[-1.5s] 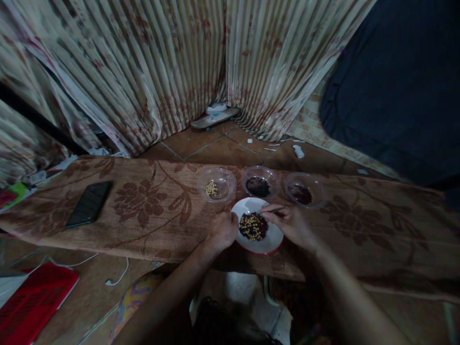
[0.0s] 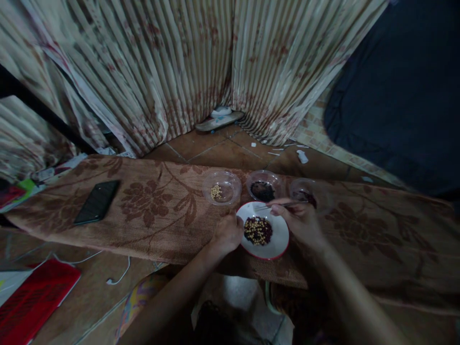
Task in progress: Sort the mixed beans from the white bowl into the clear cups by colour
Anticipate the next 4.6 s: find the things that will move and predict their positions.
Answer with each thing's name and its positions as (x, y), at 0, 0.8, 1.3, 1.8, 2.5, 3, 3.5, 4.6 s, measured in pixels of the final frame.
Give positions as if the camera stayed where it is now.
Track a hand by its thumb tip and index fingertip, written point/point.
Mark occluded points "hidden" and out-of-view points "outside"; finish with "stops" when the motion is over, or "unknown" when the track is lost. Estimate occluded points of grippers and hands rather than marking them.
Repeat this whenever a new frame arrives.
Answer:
metal tweezers: (283, 205) (280, 211) (276, 216) (276, 216) (281, 197) (276, 191) (268, 221) (295, 200)
right hand: (274, 206)/(269, 207) (273, 213)/(269, 214) (268, 219)/(264, 219) (268, 218)/(264, 219) (268, 199)/(263, 198) (262, 195)/(259, 192) (261, 225)/(257, 226) (286, 200)/(280, 199)

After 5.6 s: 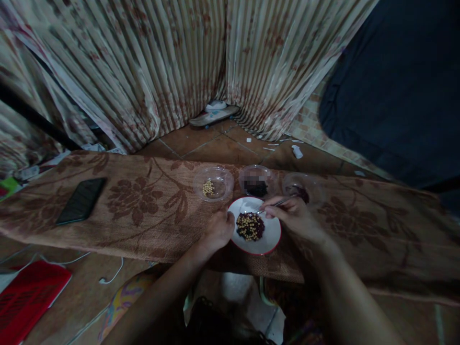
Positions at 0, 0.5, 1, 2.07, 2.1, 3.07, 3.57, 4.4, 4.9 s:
metal tweezers: (274, 205) (267, 209) (267, 208) (267, 208) (267, 208) (275, 193) (274, 193) (269, 210) (270, 210)
right hand: (266, 207)/(262, 207) (258, 212)/(256, 216) (258, 212)/(257, 216) (259, 213)/(257, 215) (259, 213)/(257, 215) (260, 194)/(256, 194) (260, 194)/(257, 194) (261, 213)/(259, 217) (261, 213)/(259, 215)

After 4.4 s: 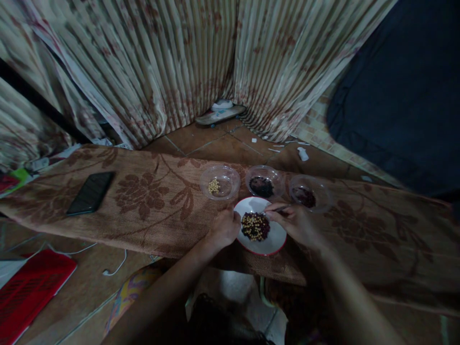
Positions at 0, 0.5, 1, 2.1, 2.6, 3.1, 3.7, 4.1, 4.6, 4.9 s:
metal tweezers: (275, 211) (276, 211) (278, 195) (278, 211) (278, 211) (278, 211) (280, 193) (273, 183) (282, 215) (282, 215)
right hand: (268, 214)/(265, 217) (267, 213)/(265, 215) (265, 197)/(261, 198) (270, 214)/(266, 213) (271, 214)/(266, 213) (270, 215)/(265, 214) (267, 195)/(262, 195) (258, 185)/(255, 184) (279, 215)/(275, 213) (278, 216)/(273, 216)

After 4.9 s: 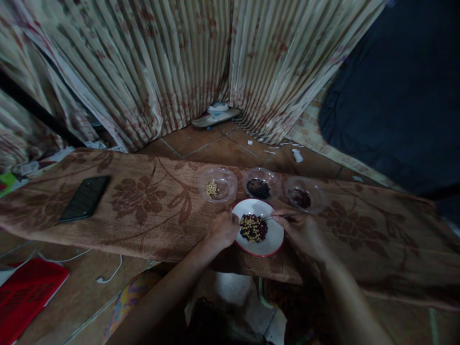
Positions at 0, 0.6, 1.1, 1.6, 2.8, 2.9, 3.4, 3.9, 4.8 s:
metal tweezers: (279, 217) (281, 216) (280, 214) (279, 215) (278, 216) (277, 216) (280, 214) (279, 216) (267, 185)
right hand: (275, 218)/(271, 217) (276, 218)/(271, 219) (277, 215)/(274, 214) (274, 217)/(270, 217) (272, 219)/(268, 218) (272, 218)/(267, 218) (275, 217)/(271, 217) (274, 220)/(269, 219) (253, 186)/(249, 186)

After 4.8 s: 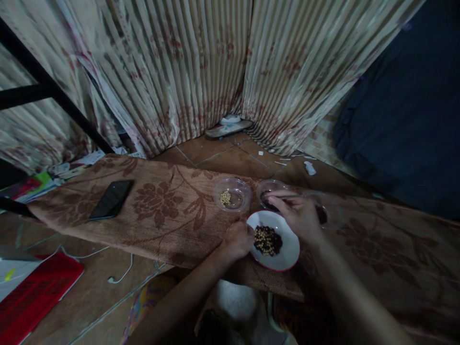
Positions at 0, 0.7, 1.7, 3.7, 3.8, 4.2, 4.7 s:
metal tweezers: (285, 197) (297, 228) (296, 230) (293, 227) stops
right hand: (270, 198)/(266, 198) (293, 230)/(288, 230) (292, 231)/(287, 233) (286, 228)/(283, 232) stops

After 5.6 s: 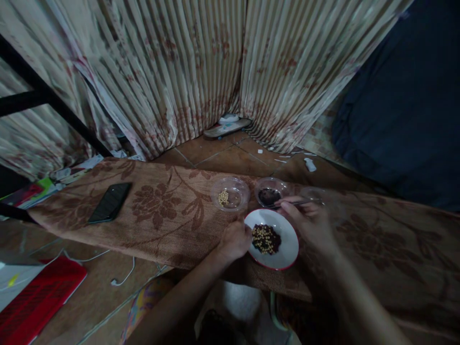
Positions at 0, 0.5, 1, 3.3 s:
metal tweezers: (292, 203) (292, 219) (288, 220) (285, 222)
right hand: (283, 204)/(278, 205) (285, 221)/(283, 225) (281, 222)/(278, 226) (278, 225)/(275, 226)

